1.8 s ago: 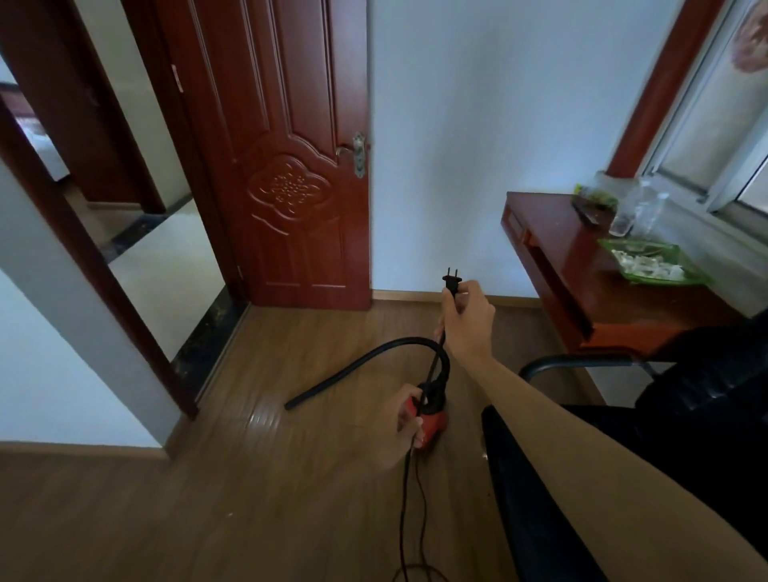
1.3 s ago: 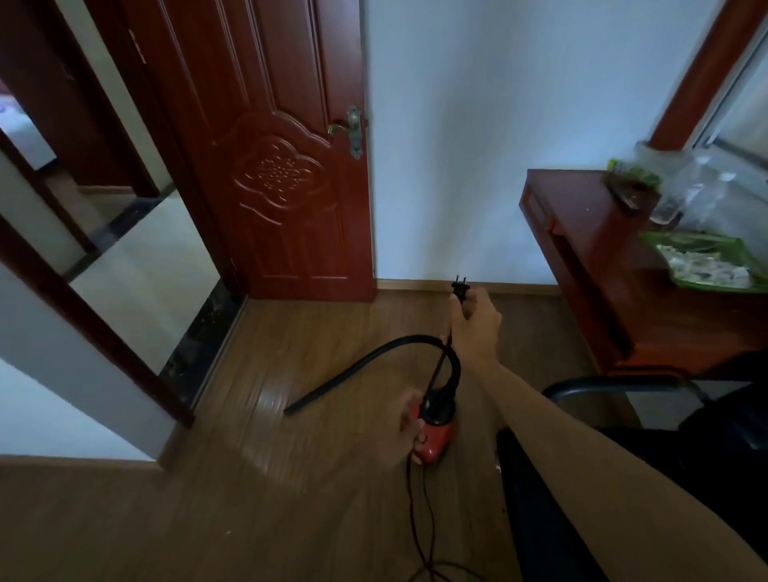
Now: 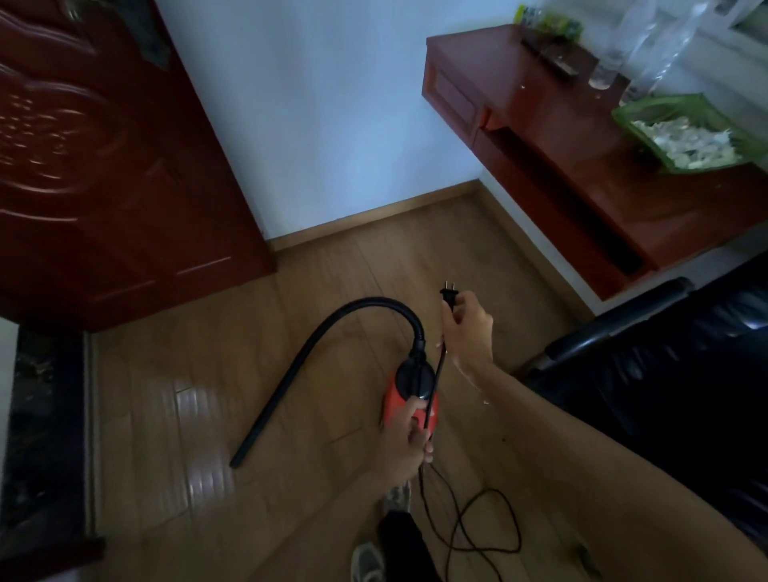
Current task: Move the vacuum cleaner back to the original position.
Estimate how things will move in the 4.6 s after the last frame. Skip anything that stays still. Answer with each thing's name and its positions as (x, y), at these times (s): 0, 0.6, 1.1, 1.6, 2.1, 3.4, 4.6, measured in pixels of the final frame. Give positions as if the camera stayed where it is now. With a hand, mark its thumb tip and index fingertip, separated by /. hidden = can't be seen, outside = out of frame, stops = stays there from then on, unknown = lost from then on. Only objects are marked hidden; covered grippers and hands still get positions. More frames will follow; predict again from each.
black power cord with plug: (426, 432) (427, 365) (419, 389) (411, 393) (410, 395) (410, 417) (410, 417)
left hand: (420, 428)/(431, 409) (425, 396)/(434, 382) (418, 415)/(421, 409) (412, 413)/(417, 405) (411, 416)/(412, 413) (321, 300)/(307, 282) (321, 338)/(315, 327)
right hand: (445, 305)/(448, 307) (436, 312)/(436, 314) (427, 341)/(428, 344) (419, 348)/(421, 351) (417, 350)/(421, 352) (382, 307)/(395, 288) (406, 354)/(420, 353)

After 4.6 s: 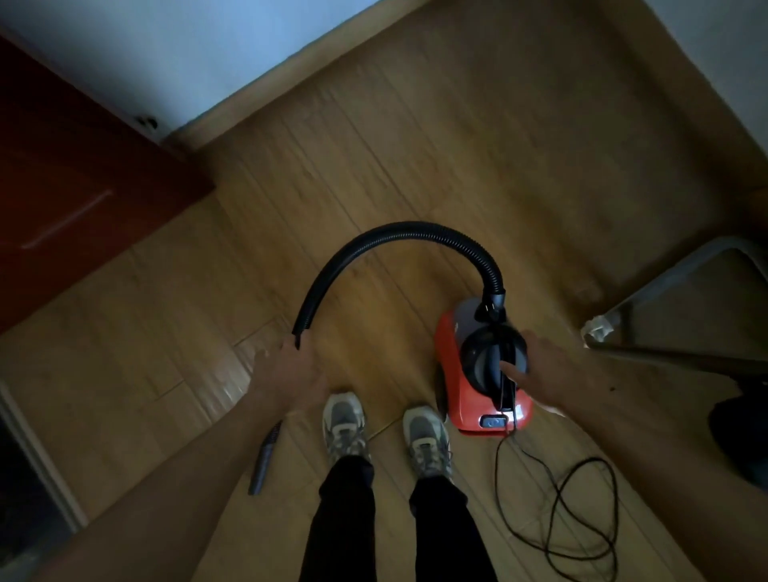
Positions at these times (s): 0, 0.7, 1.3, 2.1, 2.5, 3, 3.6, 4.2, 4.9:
red canister vacuum cleaner with black hose: (482, 367) (475, 366) (479, 367) (476, 371) (486, 356) (646, 40) hidden hidden hidden
black power cord with plug: (554, 498) (554, 498) (554, 498) (514, 489) (528, 496) hidden hidden hidden hidden
left hand: (327, 364)/(309, 334) (313, 339)/(290, 323) (325, 326)/(316, 311) (328, 316)/(322, 307) (278, 269)/(275, 267) outside unknown
right hand: (495, 361)/(516, 342) (490, 342)/(514, 346) (498, 341)/(511, 343) (489, 338)/(502, 335) (502, 298)/(517, 292) unknown

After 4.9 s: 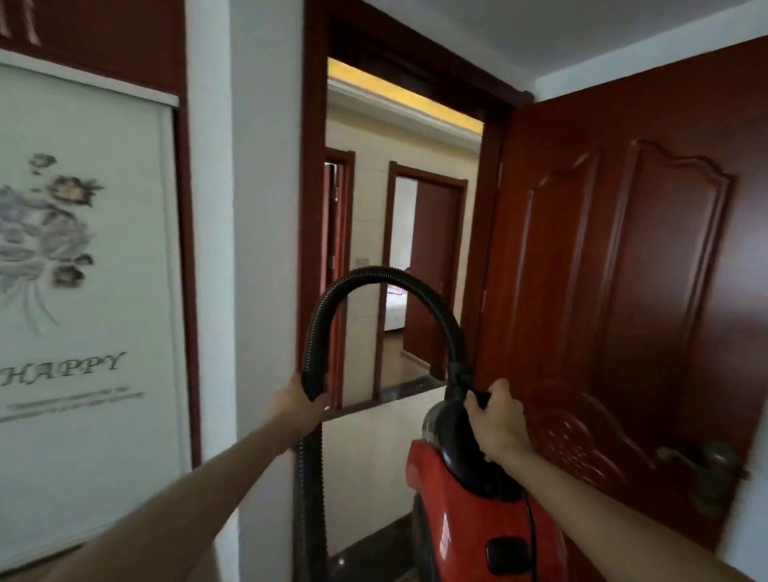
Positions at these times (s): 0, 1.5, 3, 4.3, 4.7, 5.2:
red canister vacuum cleaner with black hose: (480, 498) outside outside outside outside outside
black power cord with plug: (532, 534) outside outside outside outside outside
left hand: (325, 394)/(308, 382) outside outside outside unknown
right hand: (471, 390)/(485, 399) outside outside outside outside unknown

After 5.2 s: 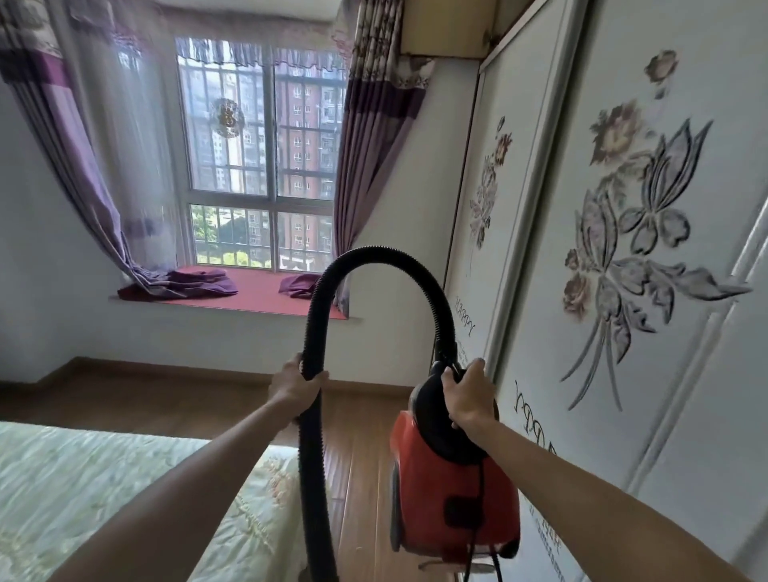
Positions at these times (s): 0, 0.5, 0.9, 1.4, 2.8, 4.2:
red canister vacuum cleaner with black hose: (454, 468) (449, 380) (447, 350) (437, 338) (412, 361) (408, 396)
black power cord with plug: (478, 522) (465, 407) (460, 364) (448, 351) (419, 370) (414, 403)
left hand: (326, 371)/(306, 352) (363, 316)/(350, 305) (378, 304)/(366, 296) (380, 299)/(371, 294) (382, 351)/(377, 348) (385, 393)/(381, 390)
right hand: (449, 366)/(465, 375) (450, 320)/(459, 327) (443, 305)/(452, 309) (434, 302)/(441, 307) (414, 351)/(419, 353) (413, 384)/(416, 388)

